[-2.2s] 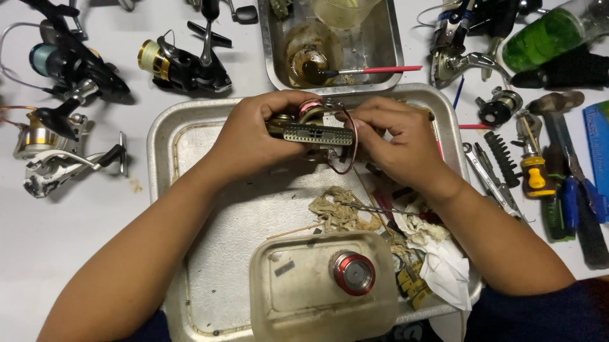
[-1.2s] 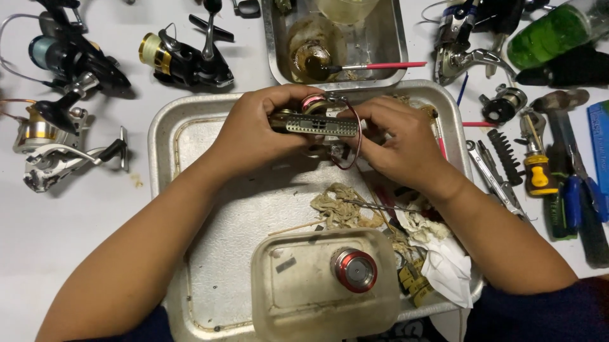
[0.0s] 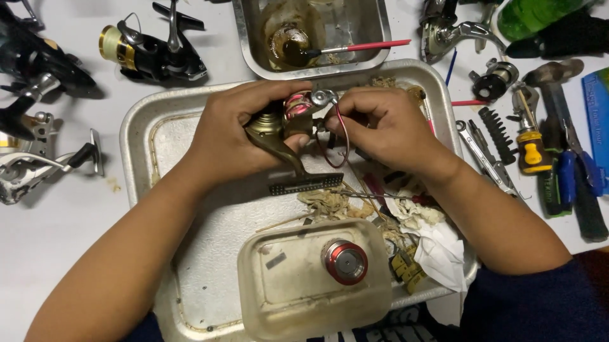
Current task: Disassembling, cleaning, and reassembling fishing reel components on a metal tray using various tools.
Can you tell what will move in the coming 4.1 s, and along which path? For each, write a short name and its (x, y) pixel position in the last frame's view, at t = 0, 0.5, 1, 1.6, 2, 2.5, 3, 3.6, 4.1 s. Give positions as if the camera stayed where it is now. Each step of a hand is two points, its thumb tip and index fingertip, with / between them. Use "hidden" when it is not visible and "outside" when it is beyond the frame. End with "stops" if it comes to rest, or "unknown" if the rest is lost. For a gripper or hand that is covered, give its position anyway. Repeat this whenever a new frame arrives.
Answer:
gold spinning reel with red bail: (290, 128) (291, 129) (293, 135) (282, 120) (254, 85) (248, 73) (250, 77) stops
thin wooden stick: hidden hidden hidden hidden (364, 145) (375, 146) (388, 146) (429, 119) (380, 130)
left hand: (306, 142)/(307, 89) (309, 144)/(312, 91) (309, 147)/(315, 99) (298, 129)/(299, 78) (269, 89)/(264, 49) (267, 81)/(250, 96) (273, 84)/(264, 96) (272, 83)/(265, 94) (272, 86)/(268, 90)
right hand: (327, 121)/(331, 126) (329, 124)/(331, 130) (331, 125)/(331, 127) (353, 87)/(346, 97) (382, 165)/(389, 169) (394, 145)/(406, 150) (419, 157)/(411, 145) (466, 133)/(457, 92) (398, 138)/(384, 115)

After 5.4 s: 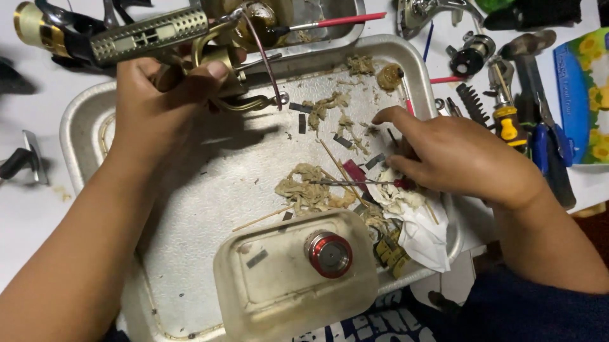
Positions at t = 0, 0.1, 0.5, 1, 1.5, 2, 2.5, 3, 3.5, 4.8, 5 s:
gold spinning reel with red bail: (195, 65) (197, 65) (199, 68) (208, 66) (242, 90) (250, 95) (255, 98) (253, 100) (261, 105) (254, 110) (256, 112)
long wooden skewer: (343, 174) (343, 174) (339, 172) (353, 149) (396, 19) (389, 64) (381, 77) (376, 83) (371, 79) (363, 82) (363, 81)
left hand: (226, 68)/(201, 96) (227, 70)/(180, 106) (226, 71)/(204, 83) (236, 74)/(198, 103) (259, 104)/(266, 101) (260, 116)/(265, 103) (264, 121)/(249, 97) (271, 113)/(265, 72) (272, 116)/(269, 69) (270, 119)/(267, 73) (270, 121)/(268, 75)
right hand: (394, 164)/(381, 130) (384, 151)/(385, 137) (334, 166)/(353, 171) (355, 122)/(354, 136) (374, 50)/(379, 35) (358, 82)/(370, 69) (352, 97)/(360, 79) (346, 100)/(353, 84) (341, 97)/(345, 85) (335, 101)/(343, 86) (335, 97)/(342, 85)

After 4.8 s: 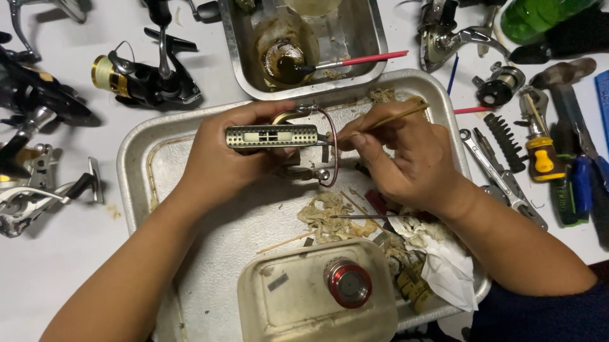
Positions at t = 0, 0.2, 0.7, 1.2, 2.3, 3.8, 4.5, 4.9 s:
gold spinning reel with red bail: (281, 143) (282, 144) (282, 144) (281, 140) (281, 141) (281, 139) (291, 135) (298, 135)
long wooden skewer: (383, 122) (382, 121) (384, 120) (384, 122) (379, 119) (378, 115) (385, 108) (392, 110)
right hand: (355, 138)/(363, 125) (355, 135)/(362, 123) (355, 137)/(361, 123) (353, 139)/(362, 126) (352, 138)/(360, 122) (353, 138)/(358, 122) (357, 127)/(367, 115) (361, 127)/(372, 113)

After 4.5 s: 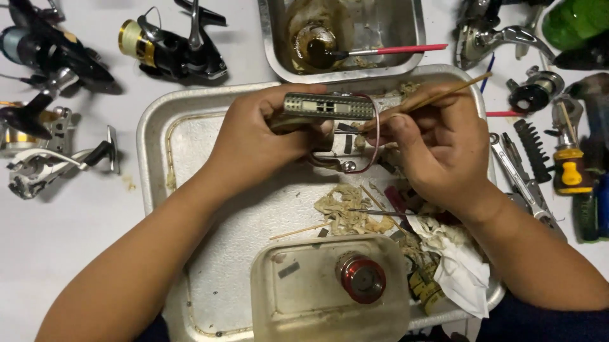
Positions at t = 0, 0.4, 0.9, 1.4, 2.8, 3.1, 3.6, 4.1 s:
gold spinning reel with red bail: (324, 122) (331, 121) (329, 122) (321, 116) (316, 115) (316, 119) (305, 128) (313, 137)
long wooden skewer: (428, 101) (434, 104) (438, 107) (435, 114) (423, 110) (420, 111) (467, 91) (474, 91)
left hand: (330, 131)/(328, 98) (325, 136)/(328, 93) (328, 136)/(330, 104) (327, 118)/(317, 120) (316, 127)/(329, 117) (318, 130)/(331, 122) (323, 132)/(325, 83) (330, 141)/(331, 92)
right hand: (395, 119)/(407, 107) (397, 119)/(410, 105) (401, 120)/(413, 108) (399, 128)/(405, 119) (389, 126)/(400, 116) (388, 126)/(401, 115) (427, 109)/(444, 97) (434, 109)/(452, 96)

